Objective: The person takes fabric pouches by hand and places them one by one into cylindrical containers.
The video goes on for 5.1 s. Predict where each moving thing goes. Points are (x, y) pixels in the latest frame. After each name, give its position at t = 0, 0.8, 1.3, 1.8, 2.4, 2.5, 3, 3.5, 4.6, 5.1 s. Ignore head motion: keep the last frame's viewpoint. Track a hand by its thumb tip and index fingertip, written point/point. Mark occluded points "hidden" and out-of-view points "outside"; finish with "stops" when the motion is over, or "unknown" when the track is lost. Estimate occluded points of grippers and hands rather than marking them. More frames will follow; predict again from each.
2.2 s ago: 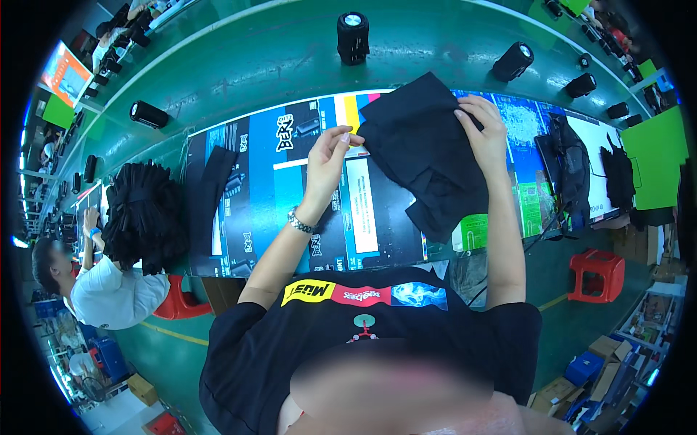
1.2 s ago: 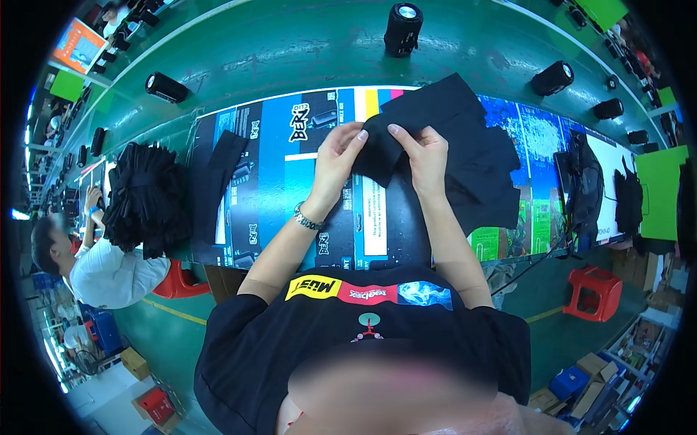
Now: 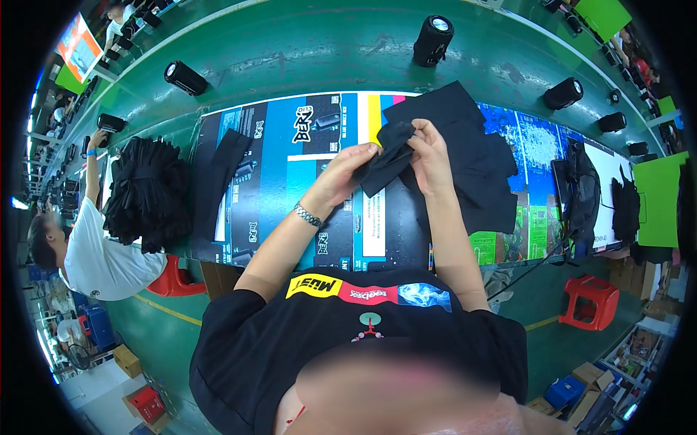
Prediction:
black fabric pouch: (386, 159) (383, 124) (391, 143) (392, 188) (394, 182) (391, 186) (391, 225) (388, 192) (271, 57) (278, 36)
left hand: (374, 145)/(385, 151) (351, 128)/(359, 121) (364, 135)/(373, 129) (366, 168)/(367, 190) (352, 179)/(369, 193) (354, 180)/(368, 188) (348, 240)/(357, 231) (352, 194)/(370, 183) (241, 55)/(250, 54) (255, 40)/(259, 43)
right hand: (407, 135)/(411, 129) (406, 142)/(411, 132) (405, 141)/(404, 128) (422, 156)/(417, 167) (423, 147)/(407, 163) (427, 151)/(414, 171) (406, 183)/(389, 200) (404, 169)/(386, 166) (278, 32)/(272, 36) (284, 22)/(283, 23)

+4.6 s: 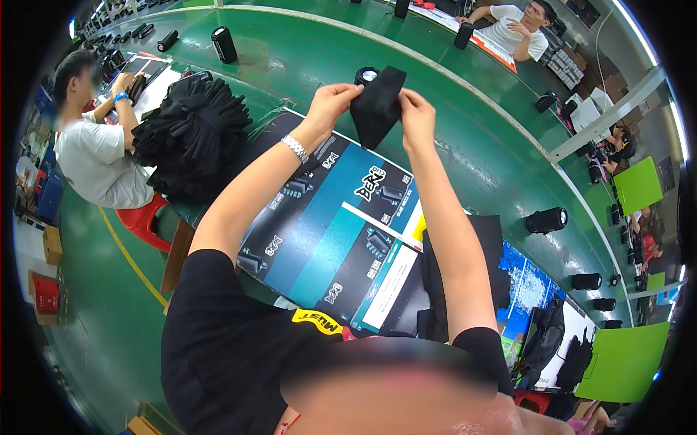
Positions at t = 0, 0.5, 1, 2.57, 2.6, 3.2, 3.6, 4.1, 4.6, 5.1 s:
black fabric pouch: (377, 107) (381, 86) (385, 95) (444, 114) (446, 112) (449, 115) (455, 116) (448, 143) (463, 153) (477, 163)
black cylindrical speaker: (365, 79) (365, 79) (365, 79) (444, 131) (445, 131) (442, 139) (444, 140) (451, 146) (465, 152) (480, 161)
left hand: (359, 87)/(365, 91) (364, 77)/(365, 81) (394, 73)/(395, 81) (427, 82)/(430, 84) (435, 84)/(437, 85) (456, 105)/(452, 100) (439, 71)/(442, 79) (452, 107)/(463, 126) (453, 116)/(458, 135) (440, 182)/(442, 182)
right hand: (398, 91)/(391, 90) (395, 78)/(393, 78) (402, 96)/(400, 95) (429, 126)/(457, 117) (428, 127)/(456, 117) (431, 119)/(452, 124) (494, 128)/(467, 120) (471, 126)/(458, 125) (475, 144)/(470, 149) (498, 237)/(502, 236)

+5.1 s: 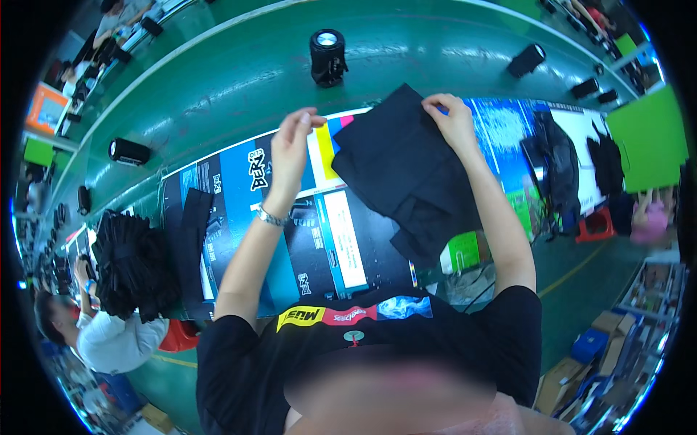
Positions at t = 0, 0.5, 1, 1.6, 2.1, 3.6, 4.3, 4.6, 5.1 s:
black fabric pouch: (390, 147) (383, 156) (329, 169) (334, 180) (345, 175) (356, 176) (379, 226) (364, 224) (301, 204)
left hand: (308, 115)/(316, 109) (371, 161)/(368, 158) (304, 159)/(307, 153) (328, 175)/(333, 173) (331, 167)/(341, 169) (329, 168)/(339, 176) (314, 221)/(349, 215) (339, 210)/(344, 196) (269, 199)/(268, 208)
right hand: (426, 106)/(431, 102) (421, 144)/(423, 138) (351, 163)/(350, 145) (340, 172)/(349, 149) (354, 169)/(350, 156) (374, 152)/(364, 140) (394, 181)/(375, 203) (347, 180)/(338, 192) (277, 179)/(282, 185)

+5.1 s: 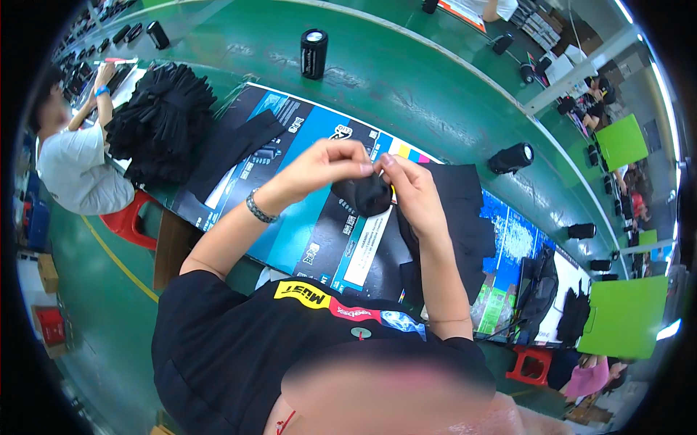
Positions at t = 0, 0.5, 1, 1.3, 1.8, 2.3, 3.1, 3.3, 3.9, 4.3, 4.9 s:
black fabric pouch: (364, 192) (313, 88) (332, 51) (353, 64) (356, 68) (353, 82) (376, 78) (405, 76) (417, 81) (411, 85) (441, 92)
black cylindrical speaker: (314, 53) (314, 53) (314, 53) (314, 53) (314, 53) (346, 68) (377, 61) (410, 58) (424, 83) (425, 87) (456, 107)
left hand: (365, 168)/(355, 175) (311, 75)/(318, 76) (325, 37)/(328, 38) (335, 54)/(339, 57) (359, 43)/(364, 53) (356, 69)/(358, 70) (358, 40)/(393, 59) (368, 40)/(414, 53) (380, 62)/(383, 66) (419, 70)/(406, 76) (442, 83)/(434, 76)
right hand: (381, 160)/(373, 167) (344, 66)/(335, 64) (357, 36)/(357, 33) (367, 52)/(360, 51) (365, 58)/(363, 61) (372, 78)/(368, 84) (398, 84)/(376, 84) (428, 87)/(403, 79) (399, 93)/(428, 82) (405, 94)/(428, 85) (412, 92)/(423, 93)

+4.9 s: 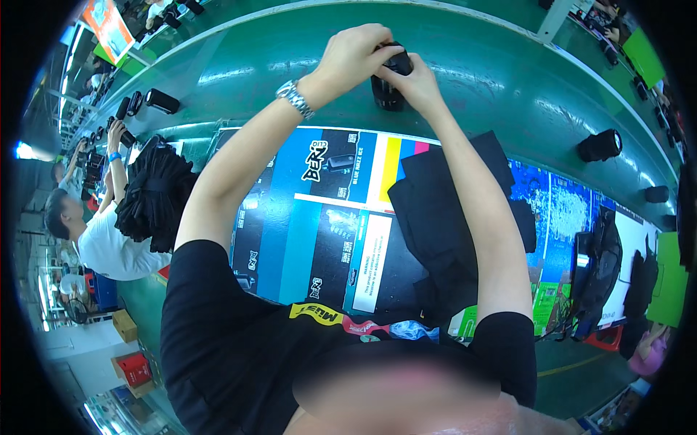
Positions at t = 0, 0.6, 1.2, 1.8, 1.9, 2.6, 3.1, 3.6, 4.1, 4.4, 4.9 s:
black fabric pouch: (395, 61) (401, 67) (426, 86) (430, 95) (433, 93) (453, 125) stops
black cylindrical speaker: (389, 87) (391, 80) (424, 83) (430, 91) (434, 91) (454, 123) stops
black fabric pouch: hidden hidden hidden hidden hidden (441, 209) (420, 212) (405, 218) (413, 208) (424, 221) (397, 216)
left hand: (400, 46)/(388, 41) (378, 32)/(412, 46) (397, 52)/(417, 65) (341, 109)/(366, 109) (354, 140)/(374, 141) (426, 192)/(421, 183) (393, 185)/(397, 180) (387, 183)/(396, 175) (404, 204)/(404, 182) (419, 229)/(411, 215) (392, 184)/(405, 193)
right hand: (375, 70)/(397, 63) (436, 27)/(410, 40) (443, 63)/(442, 69) (420, 86)/(451, 76) (424, 89)/(453, 75) (468, 207)/(479, 191) (437, 185)/(443, 159) (440, 190)/(423, 179) (439, 193)/(437, 186) (443, 192)/(440, 190) (419, 201)/(421, 194)

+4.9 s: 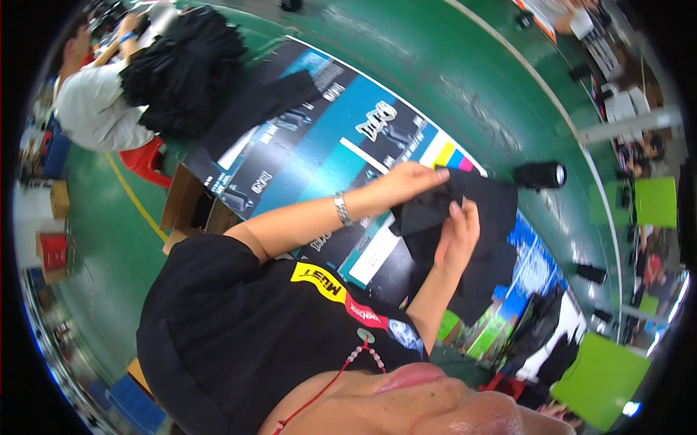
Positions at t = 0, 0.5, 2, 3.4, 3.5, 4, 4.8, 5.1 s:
black fabric pouch: (429, 207) (443, 223) (431, 207) (435, 219) (432, 233) (430, 212) (465, 176) (423, 148)
left hand: (445, 179)/(444, 192) (433, 202)/(426, 204) (421, 173)/(434, 182) (425, 171)/(432, 196) (431, 185)/(432, 201) (433, 180)/(438, 188) (439, 147)/(459, 165) (420, 116)/(436, 123)
right hand: (454, 204)/(458, 199) (482, 212)/(482, 205) (459, 222)/(459, 237) (475, 227)/(465, 205) (469, 225)/(457, 208) (467, 209)/(456, 200) (502, 185)/(503, 181) (463, 134)/(462, 133)

